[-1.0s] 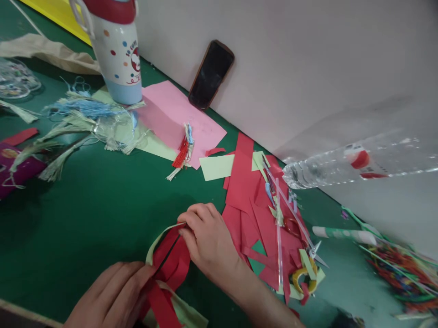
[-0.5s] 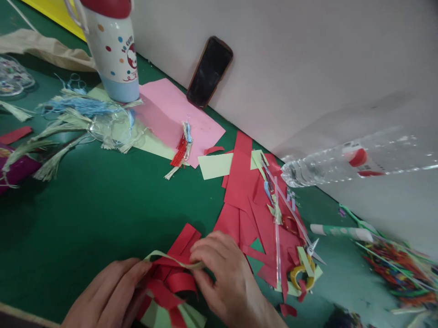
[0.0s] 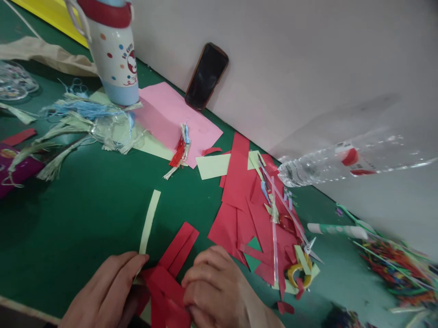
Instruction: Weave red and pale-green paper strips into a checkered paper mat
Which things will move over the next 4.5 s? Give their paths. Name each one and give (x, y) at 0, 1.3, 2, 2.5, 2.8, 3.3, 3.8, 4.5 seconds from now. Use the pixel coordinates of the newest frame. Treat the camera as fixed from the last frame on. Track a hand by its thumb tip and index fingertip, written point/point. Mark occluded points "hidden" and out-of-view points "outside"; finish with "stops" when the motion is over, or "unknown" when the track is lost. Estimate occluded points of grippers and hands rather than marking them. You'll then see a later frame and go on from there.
red and pale-green woven paper mat: (163, 284) (169, 283) (168, 280) (169, 280) (170, 280) (172, 283) (167, 282) (171, 281)
left hand: (134, 283)/(147, 259) (140, 276)/(149, 259) (143, 279)/(149, 256) (142, 277)/(150, 257) (141, 281)/(154, 264) (143, 282)/(154, 260) (142, 279)/(156, 263) (151, 286)/(159, 254)
right hand: (189, 292)/(184, 304) (199, 244)/(174, 213) (191, 241)/(172, 218) (197, 252)/(179, 230) (201, 251)/(190, 230) (209, 273)/(206, 237) (185, 290)/(177, 275) (186, 296)/(179, 278)

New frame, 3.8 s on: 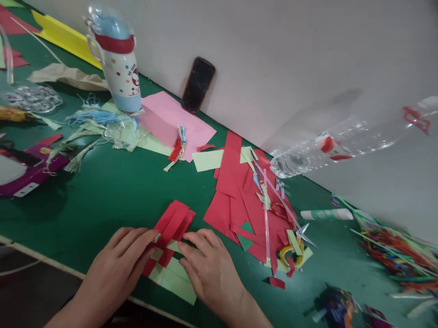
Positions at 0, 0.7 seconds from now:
left hand: (148, 248)/(159, 236) (155, 254)/(161, 230)

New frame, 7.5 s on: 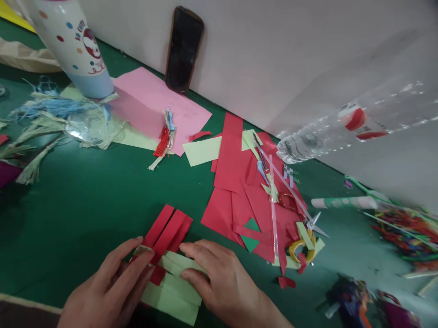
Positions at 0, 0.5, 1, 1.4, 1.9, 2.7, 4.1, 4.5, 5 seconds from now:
red and pale-green woven paper mat: (168, 266) (170, 267) (169, 268) (172, 270) (168, 269) (166, 272) (163, 275) (166, 270) (168, 270)
right hand: (182, 270)/(178, 250) (176, 284)/(178, 255) (186, 274)/(177, 257) (178, 289)/(169, 252) (183, 233)/(188, 221) (187, 265)/(179, 265) (172, 314)/(163, 306) (181, 245)/(178, 221) (180, 239)/(179, 216)

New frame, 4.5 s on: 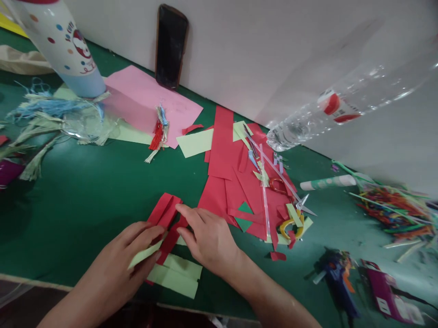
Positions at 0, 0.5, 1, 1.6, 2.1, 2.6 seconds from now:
left hand: (154, 248)/(165, 234) (153, 251)/(170, 248) (156, 256)/(170, 251) (160, 255)/(171, 247) (155, 256)/(170, 252) (152, 247)/(147, 220)
right hand: (179, 227)/(176, 206) (178, 221)/(177, 202) (188, 221)/(183, 212) (190, 254)/(189, 239) (184, 263)/(177, 251) (171, 285)/(175, 258)

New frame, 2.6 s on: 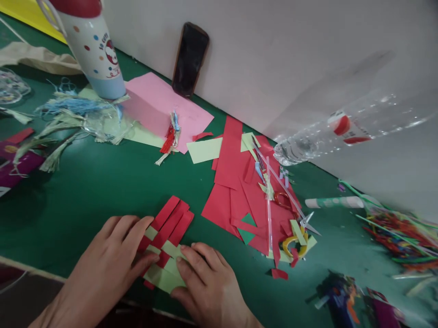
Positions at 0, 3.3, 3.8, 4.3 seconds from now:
red and pale-green woven paper mat: (164, 248) (159, 272) (160, 275) (164, 259)
right hand: (171, 292)/(176, 264) (191, 253)/(175, 247) (188, 256)/(174, 246) (159, 278)/(170, 286)

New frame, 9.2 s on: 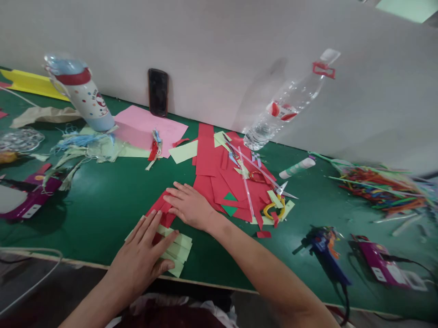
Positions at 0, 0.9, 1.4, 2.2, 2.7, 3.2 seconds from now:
red and pale-green woven paper mat: (166, 231) (156, 238) stops
left hand: (172, 257)/(176, 232) (143, 257)/(147, 220) (144, 251)/(150, 222) (135, 267)/(143, 226) (154, 294)/(161, 246) (150, 301)/(162, 247)
right hand: (168, 209)/(164, 198) (171, 212)/(168, 196) (153, 289)/(152, 245) (147, 285)/(148, 233) (173, 237)/(157, 222) (174, 234)/(160, 220)

